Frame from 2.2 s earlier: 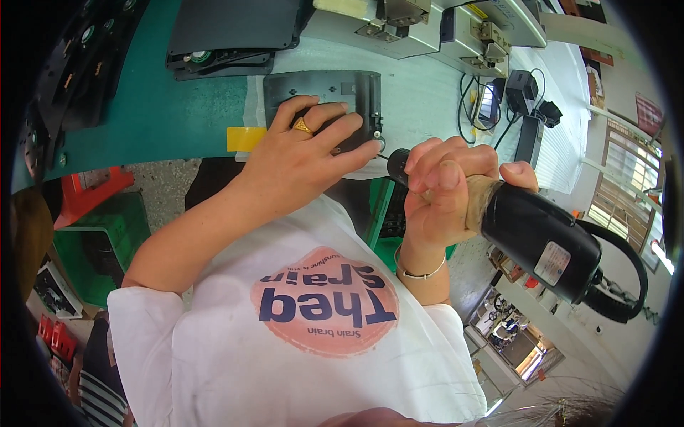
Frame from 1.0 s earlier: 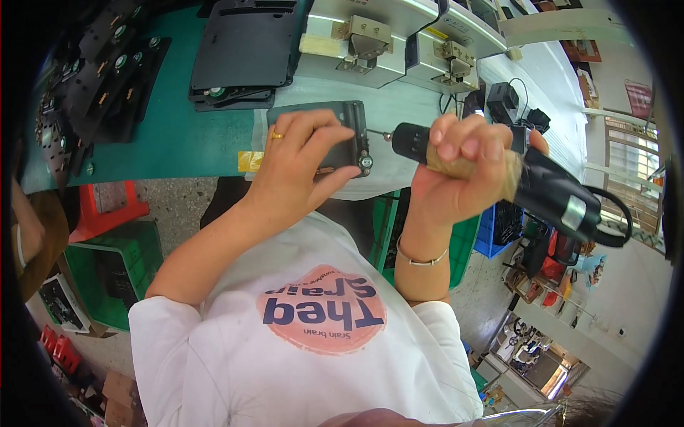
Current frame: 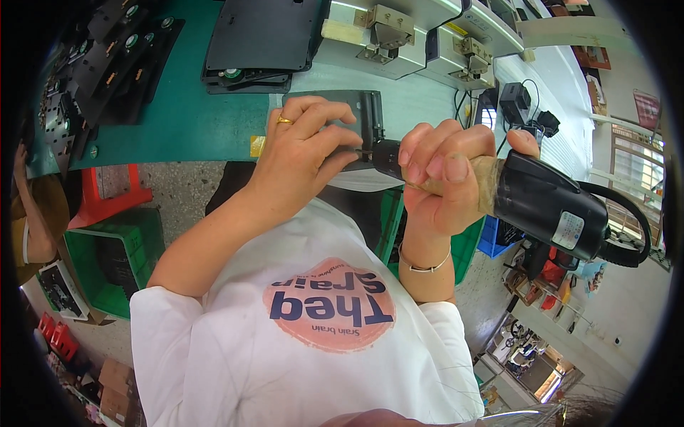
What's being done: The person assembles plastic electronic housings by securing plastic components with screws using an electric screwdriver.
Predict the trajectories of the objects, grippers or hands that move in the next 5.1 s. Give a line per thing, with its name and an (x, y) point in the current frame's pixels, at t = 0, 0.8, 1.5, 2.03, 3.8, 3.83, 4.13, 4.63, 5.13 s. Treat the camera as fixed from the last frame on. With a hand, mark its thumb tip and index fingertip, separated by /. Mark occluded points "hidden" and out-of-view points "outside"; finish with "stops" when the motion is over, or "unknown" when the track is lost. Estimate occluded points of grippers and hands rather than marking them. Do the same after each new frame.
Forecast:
black electric screwdriver with taped grip: (504, 189) (465, 167) (429, 138) (442, 142) (562, 83) (561, 76) (557, 68) (570, 129) (568, 119)
left hand: (347, 158)/(348, 147) (323, 173)/(337, 164) (331, 165)/(330, 157) (331, 171)/(333, 163) (321, 173)/(328, 163) (322, 172)/(328, 162) (321, 176)/(329, 155) (319, 180)/(332, 144) (316, 180)/(329, 146)
right hand: (455, 158)/(523, 125) (404, 144)/(458, 108) (351, 134)/(397, 80) (372, 137)/(418, 101) (533, 51)/(562, 50) (532, 44)/(559, 42) (529, 39)/(555, 35) (553, 81)/(592, 97) (552, 79)/(583, 87)

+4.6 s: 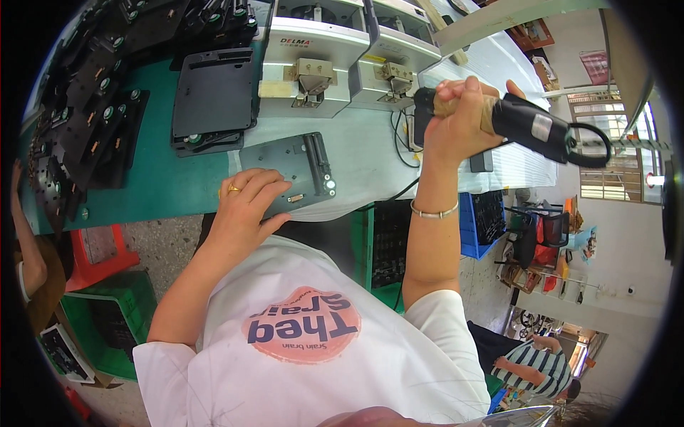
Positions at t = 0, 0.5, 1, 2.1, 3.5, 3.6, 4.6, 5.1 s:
black electric screwdriver with taped grip: (494, 115) (492, 107) (481, 170) (399, 181) (332, 199) (332, 200) (345, 190) (365, 174)
left hand: (282, 220)/(286, 187) (280, 221)/(284, 189) (328, 191)/(324, 158) (279, 216)/(278, 191) (285, 215)/(282, 198) (286, 215)/(283, 198) (288, 221)/(286, 198) (284, 218)/(283, 189)
right hand: (465, 78)/(510, 78) (466, 77)/(502, 71) (475, 153)/(513, 118) (348, 186)/(397, 128) (282, 202)/(312, 151) (282, 203)/(310, 153) (301, 186)/(357, 151) (317, 172)/(359, 135)

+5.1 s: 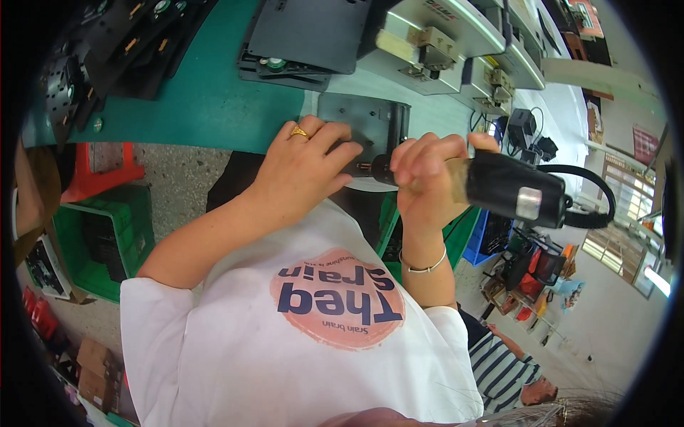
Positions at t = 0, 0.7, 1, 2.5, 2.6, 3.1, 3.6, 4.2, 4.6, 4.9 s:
black electric screwdriver with taped grip: (472, 181) (514, 209) (508, 210) (528, 192) (526, 189) (524, 187) (520, 183) (516, 189) (510, 175) (520, 181)
black plastic housing plate: (360, 133) (351, 131) (351, 133) outside outside outside (304, 14) (313, 21) stops
left hand: (341, 180)/(354, 150) (360, 180)/(380, 136) (359, 180)/(379, 136) (341, 9)/outside (344, 6)/outside (261, 12)/outside (297, 19)/(356, 64) (178, 14)/outside unknown
right hand: (423, 157)/(478, 139) (498, 186)/(526, 168) (486, 188)/(518, 169) (524, 169)/(542, 155) (522, 167)/(540, 153) (517, 165)/(537, 152) (513, 162)/(534, 149) (513, 169)/(528, 152) (507, 157)/(526, 138) (516, 161)/(535, 141)

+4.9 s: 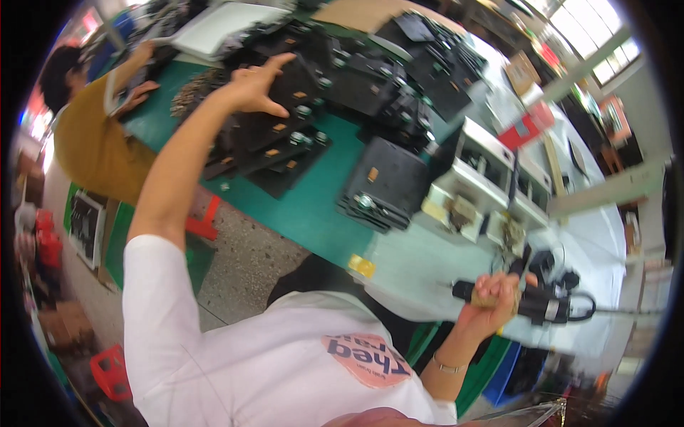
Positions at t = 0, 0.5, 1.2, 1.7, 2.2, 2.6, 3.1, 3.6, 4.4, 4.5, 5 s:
black electric screwdriver with taped grip: (515, 300) (536, 264) (528, 230) (523, 200) (520, 298) (517, 302) (519, 307) (512, 298) (499, 296) (488, 294) (493, 299)
black plastic housing plate: (291, 85) (287, 89) (394, 278) (404, 269) stops
left hand: (278, 117)/(290, 57) (269, 109)/(273, 50) (349, 310)/(393, 260) (375, 298)/(411, 260) (394, 312)/(418, 299) (411, 301)/(424, 291) (422, 299)/(426, 289) (410, 305)/(425, 296) (407, 302)/(424, 296) stops
right hand: (510, 284)/(531, 267) (524, 239)/(553, 229) (498, 206)/(530, 194) (496, 185)/(519, 168) (507, 278)/(533, 261) (503, 284)/(530, 267) (508, 292)/(537, 271) (497, 279)/(525, 264) (471, 275)/(509, 256) (455, 271)/(503, 249) (471, 279)/(504, 275)

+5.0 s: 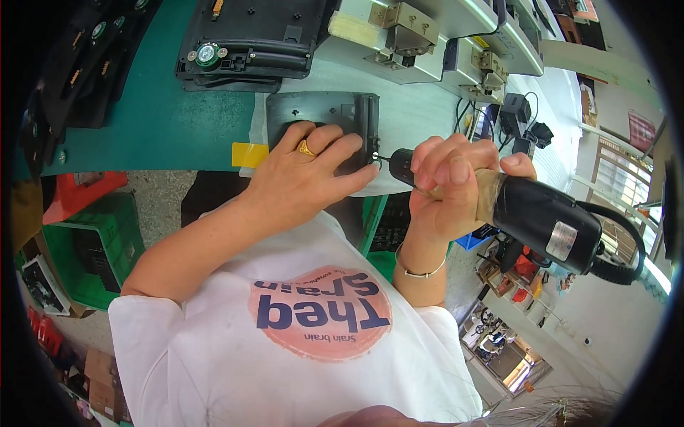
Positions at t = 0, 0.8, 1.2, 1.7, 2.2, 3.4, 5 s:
black electric screwdriver with taped grip: (498, 201) (491, 205) (528, 175) (567, 131) (557, 100) (506, 223) (480, 235)
right hand: (456, 162)/(510, 154) (435, 175)/(493, 164) (478, 150)/(534, 121) (543, 69)/(586, 76) (497, 27)/(566, 32) (479, 196)/(519, 175) (438, 179)/(505, 172)

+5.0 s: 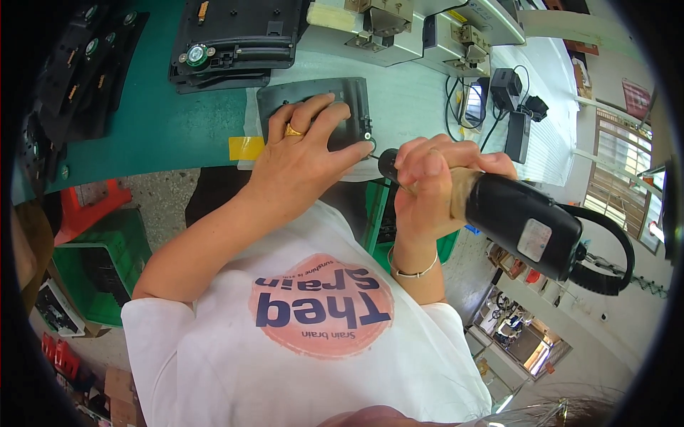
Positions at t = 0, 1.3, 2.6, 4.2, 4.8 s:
black electric screwdriver with taped grip: (477, 200) (560, 110) (489, 157) (428, 170) (563, 137)
right hand: (426, 148)/(493, 133) (545, 67)/(576, 82) (439, 141)/(486, 97) (351, 150)/(410, 120) (550, 101)/(577, 104)

